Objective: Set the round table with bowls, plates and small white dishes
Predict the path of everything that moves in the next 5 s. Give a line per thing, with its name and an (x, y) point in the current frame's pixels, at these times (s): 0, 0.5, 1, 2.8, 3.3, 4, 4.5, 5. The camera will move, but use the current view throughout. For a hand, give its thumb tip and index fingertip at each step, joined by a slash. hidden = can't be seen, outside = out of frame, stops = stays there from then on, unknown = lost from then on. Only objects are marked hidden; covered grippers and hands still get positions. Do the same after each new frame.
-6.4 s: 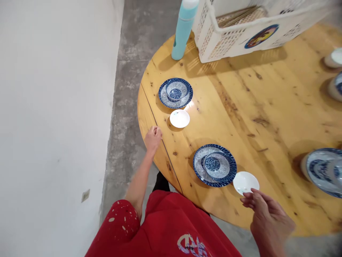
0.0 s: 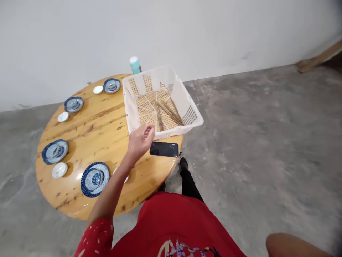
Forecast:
bundle of wooden chopsticks: (168, 113) (168, 113) (170, 113) (166, 108) (159, 101) (148, 90) (154, 93) (143, 78)
left hand: (153, 130)/(155, 132) (160, 115)/(157, 117) (164, 118)/(160, 117) (169, 115)/(164, 112) unknown

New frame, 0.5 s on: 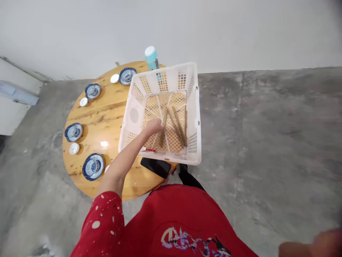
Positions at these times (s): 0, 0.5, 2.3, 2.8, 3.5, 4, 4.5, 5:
bundle of wooden chopsticks: (175, 126) (176, 126) (173, 119) (165, 111) (153, 98) (158, 103) (139, 92) (117, 110)
left hand: (162, 126)/(159, 127) (168, 128)/(166, 124) (176, 127)/(172, 121) unknown

